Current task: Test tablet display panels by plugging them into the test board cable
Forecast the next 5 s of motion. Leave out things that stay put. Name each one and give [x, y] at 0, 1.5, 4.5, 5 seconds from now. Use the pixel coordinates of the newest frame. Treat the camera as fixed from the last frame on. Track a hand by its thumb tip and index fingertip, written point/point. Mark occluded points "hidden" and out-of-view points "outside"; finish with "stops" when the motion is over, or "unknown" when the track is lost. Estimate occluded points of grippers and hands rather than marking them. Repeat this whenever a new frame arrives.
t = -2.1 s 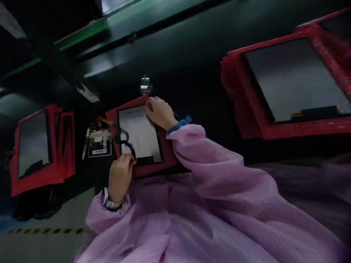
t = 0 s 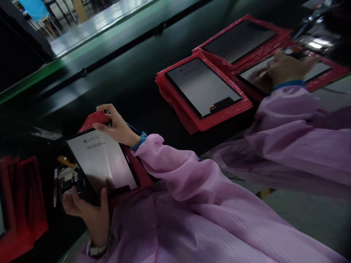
tablet display panel on red bubble sleeve: [202, 88] [202, 88] [202, 88] [198, 99]
right hand: [91, 125]/[96, 113] [109, 128]/[106, 138] [203, 124]/[202, 124] [218, 125]/[222, 131]

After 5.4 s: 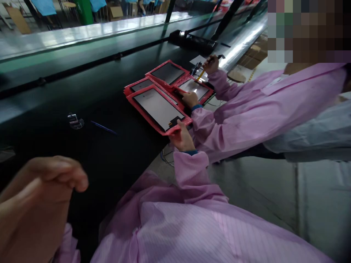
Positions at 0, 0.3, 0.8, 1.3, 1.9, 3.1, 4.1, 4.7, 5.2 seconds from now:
tablet display panel on red bubble sleeve: [159, 109] [165, 110] [96, 161] [96, 166] stops
blue pen-like tool: [104, 128] [104, 128] [104, 128] [104, 128] [110, 124] [108, 170] [128, 170] [120, 168] [127, 155]
right hand: [172, 120]/[175, 126] [176, 123]/[177, 123] [116, 178]/[114, 174] [121, 198]/[124, 206] [106, 133]/[111, 138] [97, 177]/[94, 177] [108, 178]/[120, 179] [109, 167]/[113, 171] unknown

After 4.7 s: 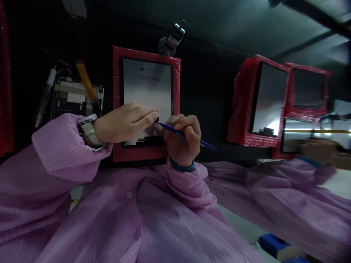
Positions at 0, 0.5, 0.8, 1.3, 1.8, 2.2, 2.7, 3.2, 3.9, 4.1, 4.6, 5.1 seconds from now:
blue pen-like tool: [186, 136] [188, 126] [189, 122] [190, 117] [192, 111] stops
orange and black flex cable: [93, 101] [93, 101] [93, 101] [93, 101] [93, 101] [97, 124] [115, 118] [118, 71] [126, 82] [126, 84] [127, 87] [126, 90]
left hand: [157, 114]/[147, 127] [179, 143]/[144, 145] [180, 140]/[152, 141] [104, 21]/[106, 53] [105, 34]/[103, 60] [100, 27]/[100, 53] [97, 44]/[101, 65] [158, 172]/[162, 169] [151, 162]/[161, 157] [153, 161]/[162, 156] [155, 170]/[160, 165] [154, 170]/[161, 165]

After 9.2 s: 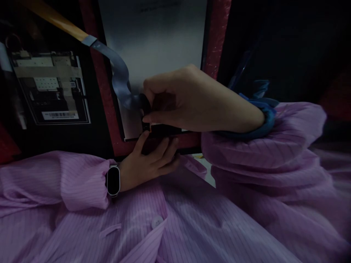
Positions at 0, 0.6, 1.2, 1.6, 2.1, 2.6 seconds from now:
orange and black flex cable: [110, 53] [108, 51] [102, 55] stops
left hand: [161, 158]/[178, 155] [166, 160]/[179, 154] [163, 159]/[177, 154] [163, 163]/[177, 155] [70, 116]/[56, 92] [78, 117]/[73, 97]
right hand: [147, 121]/[159, 113] [145, 121]/[159, 112] [150, 80]/[150, 72] [193, 123]/[192, 106] [175, 135]/[195, 106] [176, 133]/[199, 105]

